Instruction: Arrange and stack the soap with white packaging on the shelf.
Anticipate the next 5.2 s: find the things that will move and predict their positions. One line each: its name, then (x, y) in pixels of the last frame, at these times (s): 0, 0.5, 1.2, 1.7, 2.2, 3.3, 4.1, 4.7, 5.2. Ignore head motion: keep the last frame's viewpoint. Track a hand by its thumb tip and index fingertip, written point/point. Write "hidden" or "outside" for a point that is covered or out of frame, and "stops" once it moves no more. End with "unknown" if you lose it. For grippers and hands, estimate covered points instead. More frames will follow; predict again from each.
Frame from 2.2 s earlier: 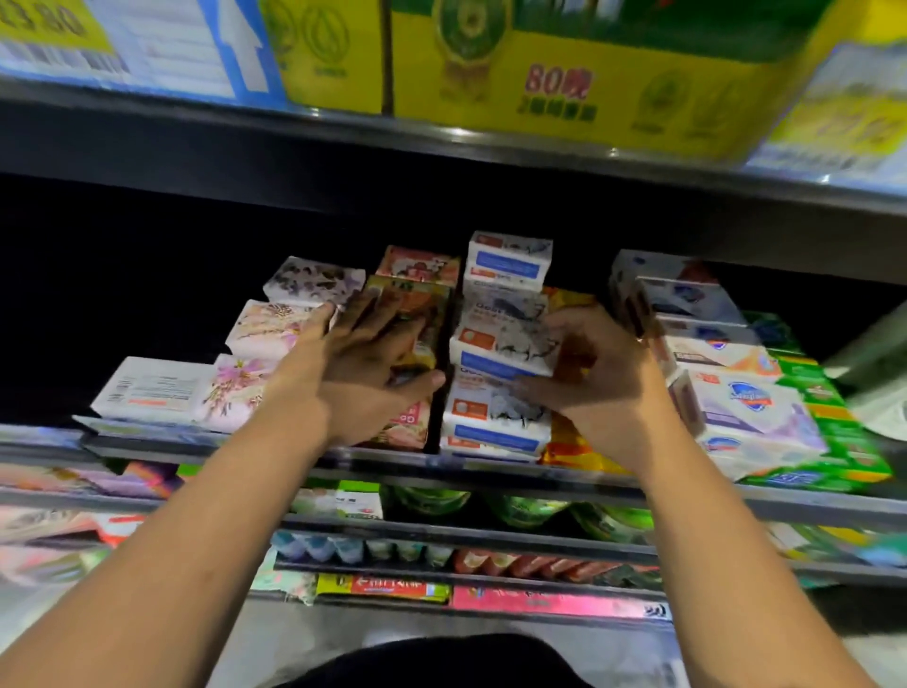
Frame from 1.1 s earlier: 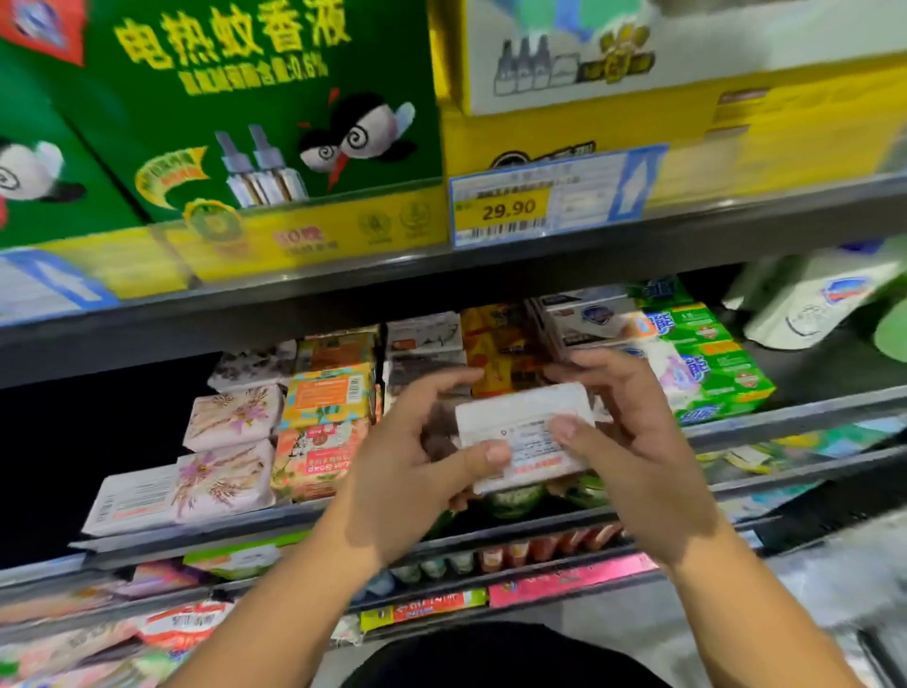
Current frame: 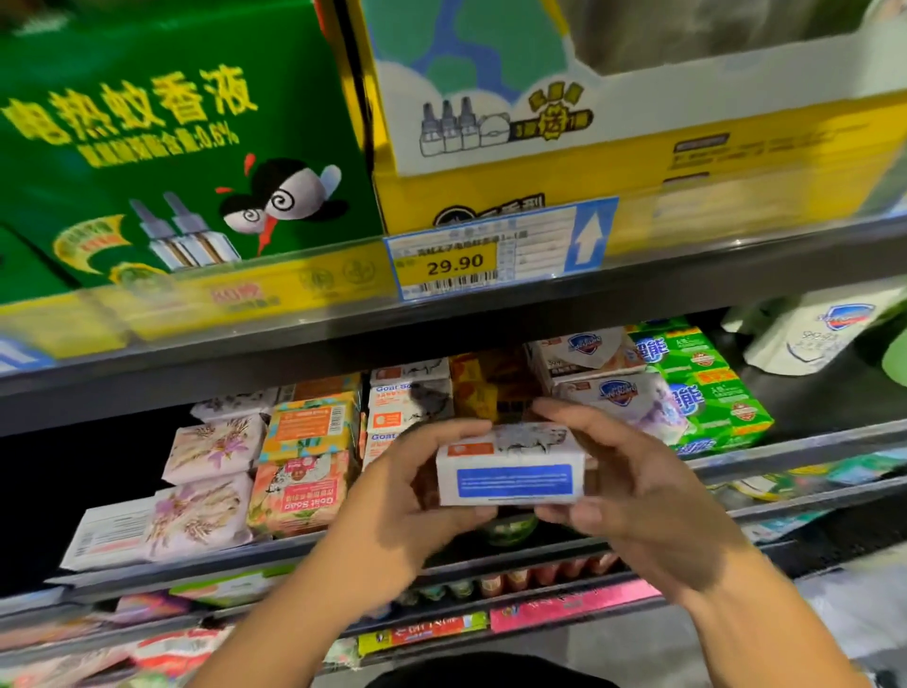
white goat soap box with blue label: (510, 465) (476, 466) (410, 514) (266, 547) (105, 589) outside (146, 474) (129, 480) (129, 480)
left hand: (497, 522)/(495, 431) (476, 490)/(456, 445) (389, 562)/(342, 472) (302, 592)/(252, 508) (27, 557)/(123, 545) outside (79, 620)/(75, 531) (63, 551)/(86, 539) (268, 479)/(256, 408)
right hand: (566, 530)/(531, 420) (506, 487)/(505, 432) (431, 565)/(445, 445) (216, 612)/(236, 478) (122, 558)/(175, 557) outside/(12, 527) (146, 471)/(158, 450) (186, 464)/(193, 445) (367, 433)/(385, 395)

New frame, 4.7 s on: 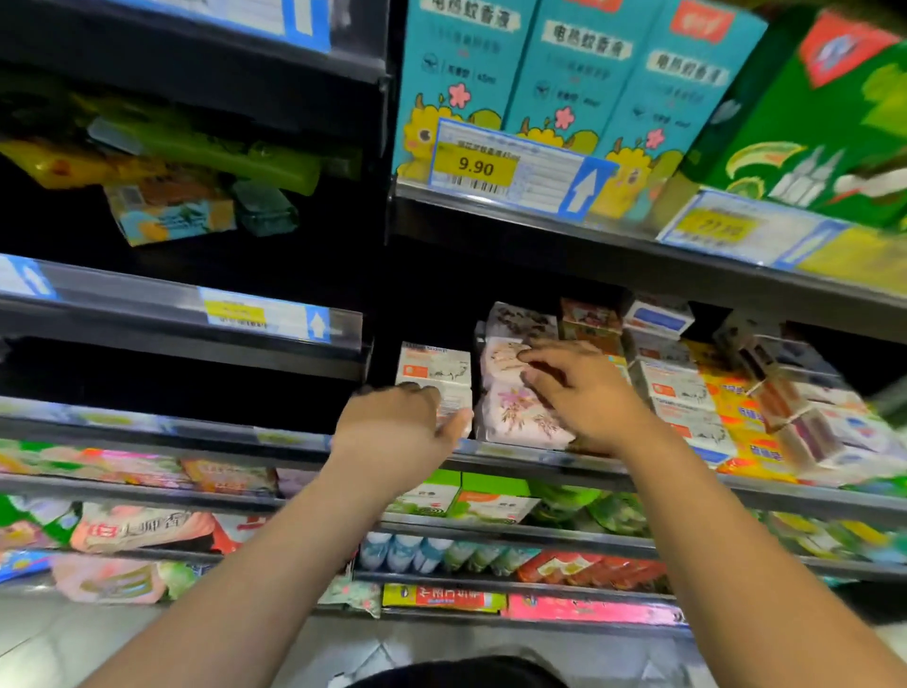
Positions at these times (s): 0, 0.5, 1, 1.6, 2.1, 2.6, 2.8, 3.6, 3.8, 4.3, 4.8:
white goat soap box with blue label: (658, 314) (658, 314) (660, 317) (658, 322) (691, 343) (768, 418) (772, 423) (698, 491) (675, 458) (553, 419) (535, 412)
left hand: (473, 406)/(439, 404) (607, 406)/(582, 346) (629, 416)/(601, 353) (646, 424)/(610, 355) (646, 419)/(597, 348) (611, 413)/(596, 360) (642, 388)/(593, 348) (668, 447)/(653, 437) (678, 480)/(649, 423) (542, 449)/(529, 396) (505, 494)/(518, 408)
right hand: (533, 371)/(523, 357) (660, 397)/(665, 372) (642, 341)/(678, 297) (649, 346)/(682, 307) (685, 362)/(708, 323) (764, 439)/(789, 390) (777, 447)/(793, 394) (708, 479)/(694, 463) (683, 439)/(682, 405) (587, 435)/(575, 390) (590, 383)/(562, 384)

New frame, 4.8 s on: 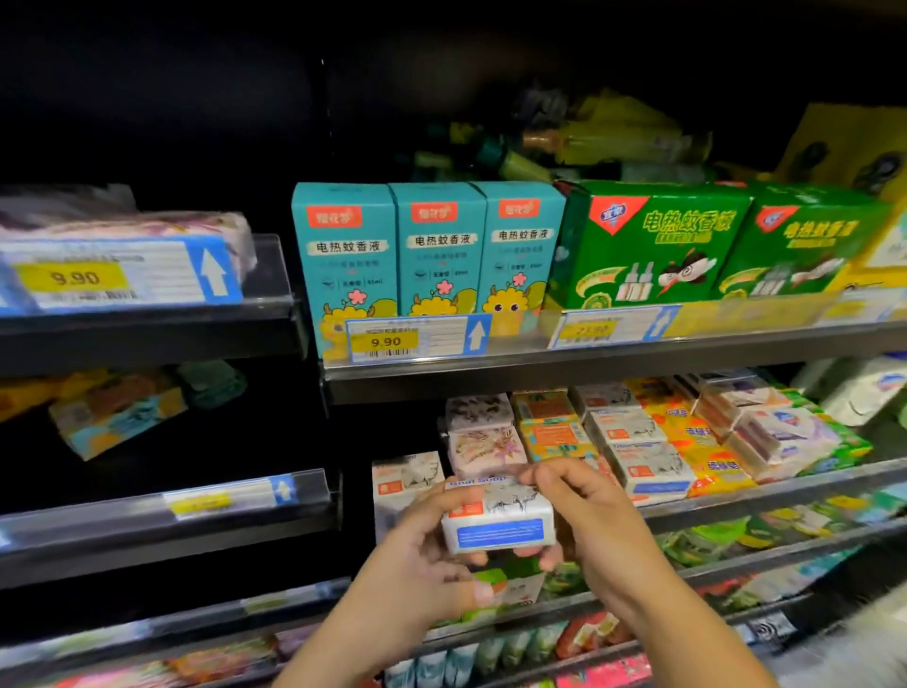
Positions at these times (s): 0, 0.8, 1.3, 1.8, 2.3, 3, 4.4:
white goat soap box with blue label: (497, 514) (652, 468) (713, 464) (670, 462) (726, 469) (700, 485) (404, 430)
left hand: (493, 601)/(484, 509) (663, 563)/(603, 444) (722, 499)/(664, 463) (700, 500)/(680, 439) (712, 511)/(695, 448) (700, 468)/(668, 467) (393, 485)/(381, 483)
right hand: (537, 470)/(515, 476) (678, 446)/(669, 438) (745, 498)/(714, 453) (666, 510)/(655, 450) (720, 498)/(743, 414) (720, 462)/(695, 463) (409, 442)/(399, 400)

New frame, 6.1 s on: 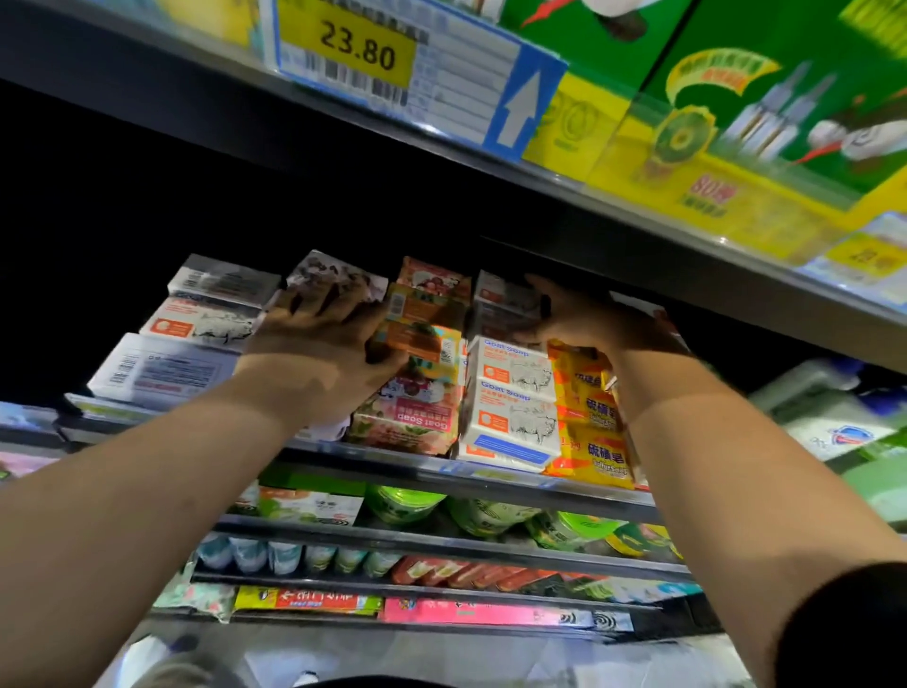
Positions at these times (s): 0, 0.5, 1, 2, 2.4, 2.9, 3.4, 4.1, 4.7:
white goat soap box with blue label: (507, 295) (512, 297) (513, 299) (558, 401) (560, 446) (525, 416) (485, 372) (289, 422) (45, 467)
left hand: (409, 335)/(389, 284) (405, 352)/(386, 303) (405, 346)/(390, 287) (435, 389)/(492, 301) (534, 476)/(563, 392) (501, 442)/(509, 328) (449, 376)/(458, 347) (170, 550)/(282, 383) outside/(113, 417)
right hand: (516, 341)/(523, 282) (513, 336)/(523, 299) (516, 319)/(524, 314) (591, 392)/(563, 390) (606, 402)/(543, 409) (568, 413)/(592, 360) (515, 424)/(517, 369) (374, 378)/(356, 341) (15, 552)/(108, 430)

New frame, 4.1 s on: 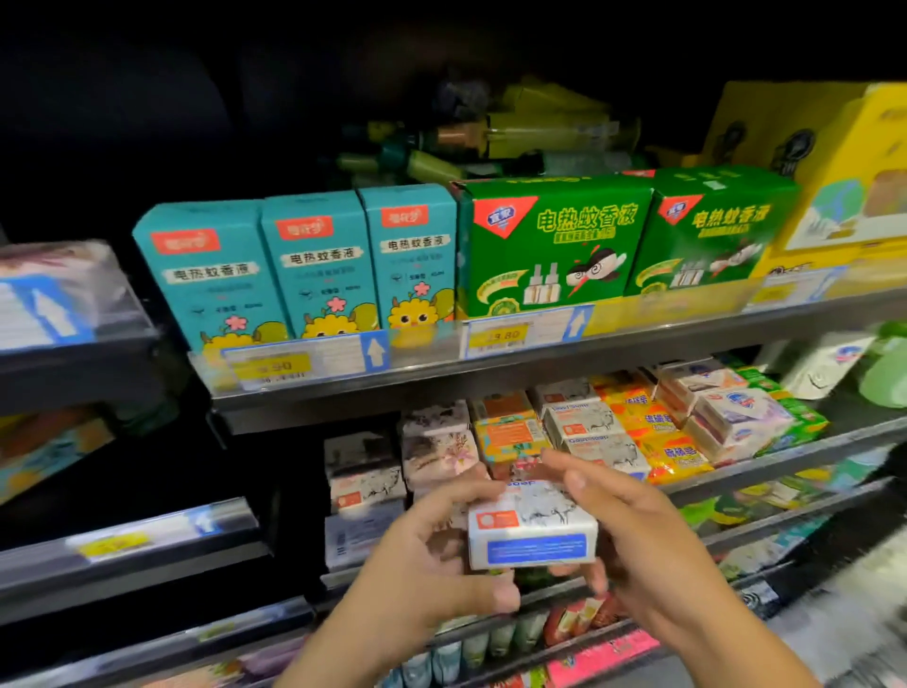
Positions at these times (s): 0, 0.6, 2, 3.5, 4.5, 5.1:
white goat soap box with blue label: (531, 525) (449, 595) (485, 520) (402, 435) (348, 418) (358, 419)
left hand: (522, 614)/(509, 506) (422, 619)/(434, 565) (502, 592)/(440, 491) (396, 501)/(338, 473) (395, 505)/(339, 484) (389, 504)/(342, 480)
right hand: (564, 482)/(533, 464) (479, 635)/(465, 567) (512, 567)/(491, 425) (398, 459)/(403, 426) (340, 423)/(359, 424) (454, 384)/(456, 385)

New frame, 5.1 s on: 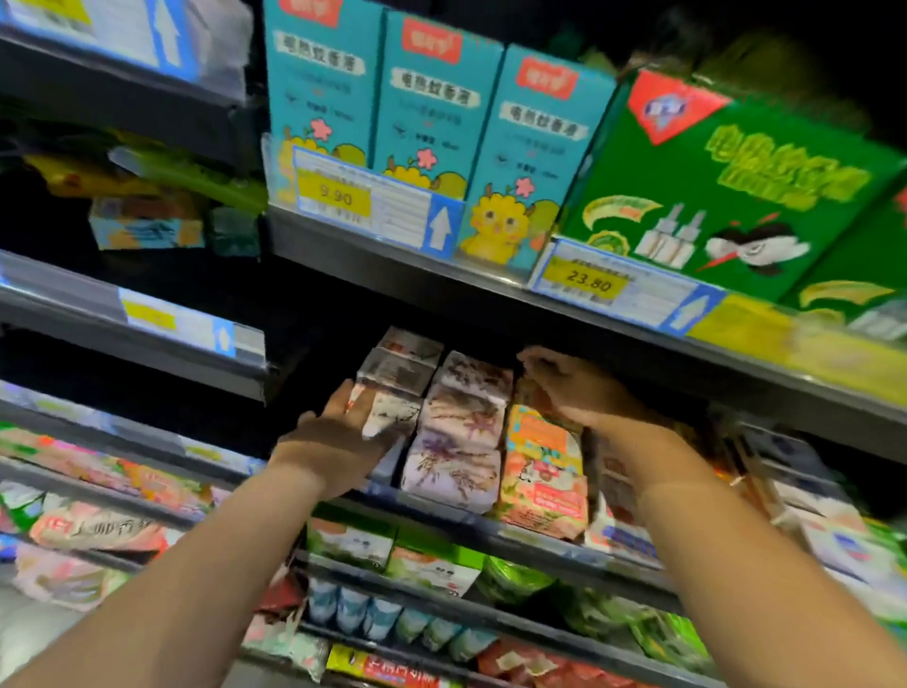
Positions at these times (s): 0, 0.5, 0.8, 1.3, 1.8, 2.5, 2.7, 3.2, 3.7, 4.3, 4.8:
white goat soap box with blue label: (630, 424) (630, 424) (633, 424) (643, 423) (660, 543) outside outside hidden hidden outside (586, 678)
left hand: (398, 429)/(370, 388) (540, 438)/(519, 396) (555, 458)/(530, 394) (562, 467)/(531, 394) (544, 440)/(525, 397) outside outside outside outside outside outside/(626, 597)
right hand: (519, 355)/(520, 362) (637, 463)/(644, 412) (637, 470)/(639, 420) (651, 435)/(664, 446) (690, 550)/(696, 533) outside outside unknown

